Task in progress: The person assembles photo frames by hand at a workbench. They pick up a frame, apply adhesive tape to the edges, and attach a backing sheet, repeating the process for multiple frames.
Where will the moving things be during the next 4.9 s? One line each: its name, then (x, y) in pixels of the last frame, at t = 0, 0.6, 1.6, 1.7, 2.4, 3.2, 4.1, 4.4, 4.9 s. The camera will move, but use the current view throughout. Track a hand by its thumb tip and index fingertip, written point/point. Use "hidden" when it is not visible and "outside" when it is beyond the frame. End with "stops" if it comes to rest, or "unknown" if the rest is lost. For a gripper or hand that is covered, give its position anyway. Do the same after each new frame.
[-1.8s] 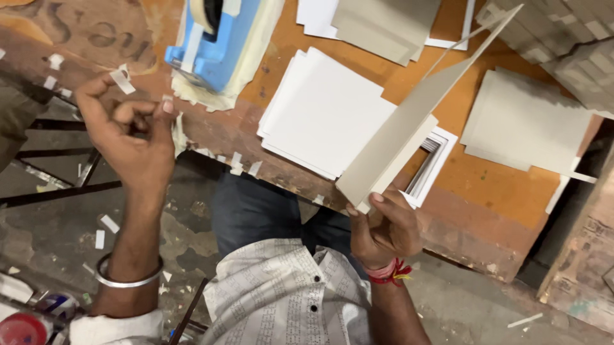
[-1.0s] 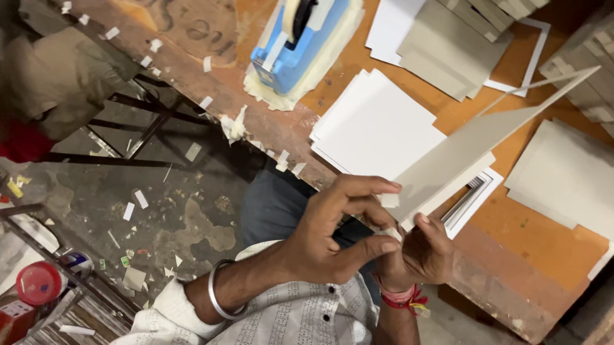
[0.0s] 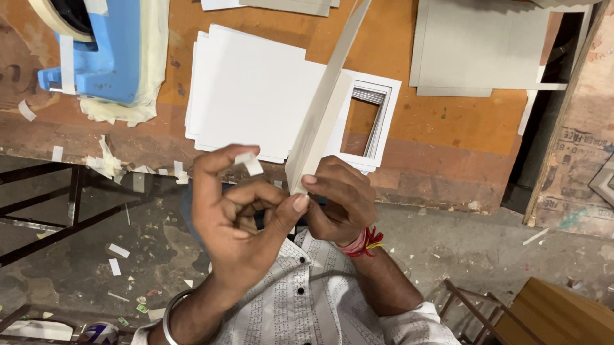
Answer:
grey cardboard frame with window and white backing: (324, 110) (324, 108) (312, 214) (300, 208) (285, 111) (294, 122) (290, 118) stops
small strip of white tape: (249, 163) (230, 164) (240, 152) (237, 154) (186, 106) (265, 162) (268, 160) (262, 158) (258, 153)
left hand: (295, 193)/(249, 151) (278, 192)/(236, 149) (274, 184)/(236, 141) (269, 182)/(231, 145) (251, 138)/(189, 107) (266, 176)/(256, 145) (259, 166)/(261, 143) (261, 166)/(254, 140) (259, 163)/(246, 135)
right hand: (298, 188)/(307, 176) (298, 187)/(312, 174) (334, 199)/(346, 170) (322, 206)/(328, 190) (326, 154)/(315, 159) (301, 170)/(304, 164) (303, 166)/(304, 163) (300, 170)/(303, 160) (304, 171)/(302, 166)

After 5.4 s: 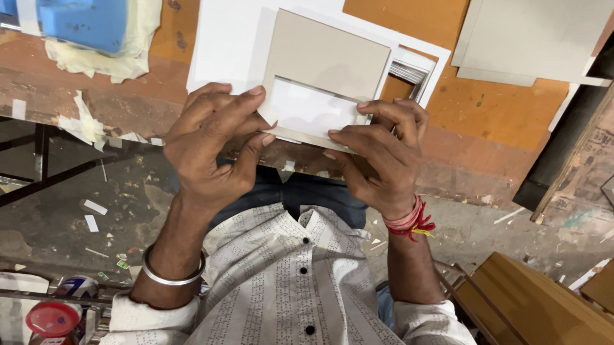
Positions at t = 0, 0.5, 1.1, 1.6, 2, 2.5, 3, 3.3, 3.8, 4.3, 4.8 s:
grey cardboard frame with window and white backing: (324, 81) (324, 78) (322, 79) (319, 82) (324, 88) (330, 92) (329, 92) (328, 93) (329, 89) (327, 160) (336, 150)
small strip of white tape: (268, 113) (267, 113) (223, 139) (219, 136) (233, 142) (238, 141) (259, 159) (271, 152) (274, 140) (293, 231) (287, 211)
left hand: (274, 127)/(258, 93) (275, 129)/(257, 94) (248, 148)/(223, 129) (249, 139)/(218, 123) (249, 141)/(222, 124) (257, 144)/(227, 125) (260, 160)/(258, 153) (269, 156)/(273, 165) (268, 150)/(269, 149) (279, 214)/(258, 178) (267, 188)/(258, 170)
right hand: (329, 149)/(334, 136) (340, 146)/(333, 150) (335, 146)/(331, 150) (337, 150)/(323, 145) (313, 150)/(325, 142) (281, 155)/(293, 143) (284, 146)/(295, 147) (285, 148)/(298, 153) (298, 143)/(292, 148) (301, 224)/(317, 223) (294, 212)/(306, 212)

